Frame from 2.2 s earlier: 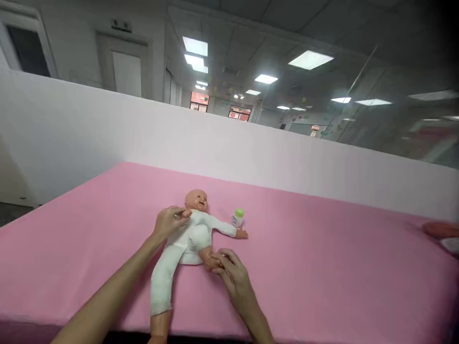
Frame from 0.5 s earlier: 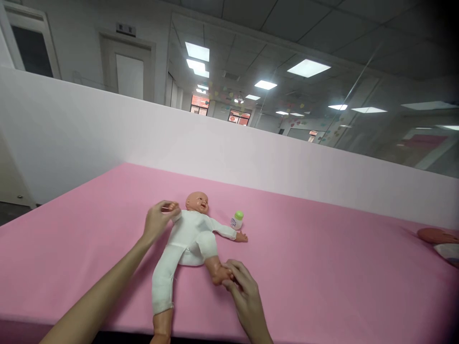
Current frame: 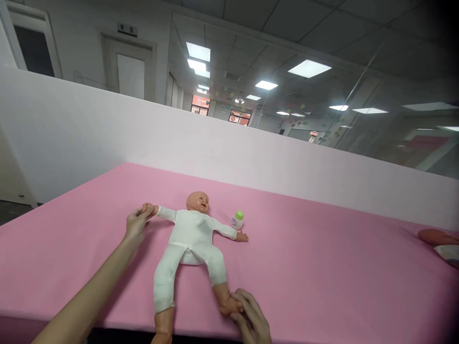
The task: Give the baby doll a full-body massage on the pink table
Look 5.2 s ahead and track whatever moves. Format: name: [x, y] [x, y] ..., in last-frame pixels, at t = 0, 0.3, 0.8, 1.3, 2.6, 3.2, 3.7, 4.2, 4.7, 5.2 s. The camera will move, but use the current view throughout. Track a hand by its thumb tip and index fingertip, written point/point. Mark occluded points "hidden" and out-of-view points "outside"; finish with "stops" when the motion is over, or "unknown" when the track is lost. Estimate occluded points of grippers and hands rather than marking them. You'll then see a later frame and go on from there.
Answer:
left hand: [155, 207]/[151, 209] [193, 215]/[192, 213] [168, 204]/[165, 203] [154, 207]/[151, 210] [154, 206]/[150, 210] [184, 217]/[182, 217] [147, 211]/[143, 215] [190, 217]/[188, 218] [165, 209]/[162, 209] [153, 207]/[150, 210]
right hand: [233, 303]/[229, 292] [215, 258]/[209, 255] [229, 289]/[225, 281] [234, 308]/[230, 297] [231, 308]/[227, 297] [216, 264]/[212, 259] unknown

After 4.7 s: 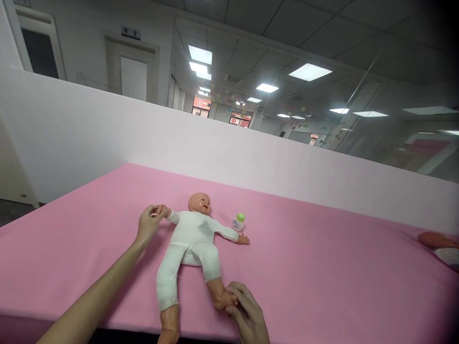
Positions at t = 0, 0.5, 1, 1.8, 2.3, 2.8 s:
left hand: [168, 210]/[165, 210] [156, 207]/[152, 211] [189, 222]/[190, 223] [149, 214]/[147, 219] [170, 198]/[165, 193] [205, 199]/[196, 190]

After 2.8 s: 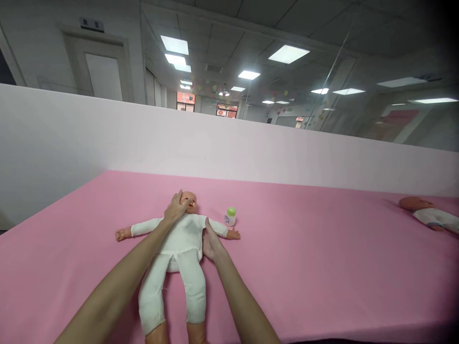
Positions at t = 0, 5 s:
left hand: [191, 198]/[181, 189] [191, 204]/[187, 201]

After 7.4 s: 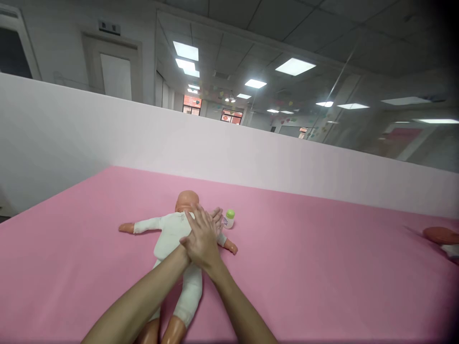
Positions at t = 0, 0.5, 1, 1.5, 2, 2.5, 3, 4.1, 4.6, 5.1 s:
left hand: [202, 207]/[211, 201] [164, 218]/[182, 206] unknown
right hand: [184, 227]/[196, 204] [152, 246]/[169, 212] [166, 235]/[169, 216] [193, 217]/[189, 219] [194, 219]/[192, 224] [190, 225]/[187, 234] [191, 233]/[190, 239] [186, 239]/[182, 249] [189, 253]/[184, 264] [192, 217]/[188, 217]

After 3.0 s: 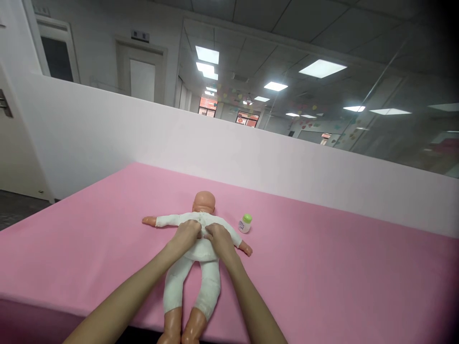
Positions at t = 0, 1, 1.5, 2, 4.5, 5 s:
left hand: [196, 232]/[197, 239] [195, 237]/[195, 245] [195, 256]/[192, 261] unknown
right hand: [209, 234]/[208, 241] [203, 240]/[200, 250] [206, 254]/[202, 264] [210, 219]/[206, 218] [206, 243]/[203, 253] [211, 256]/[203, 264]

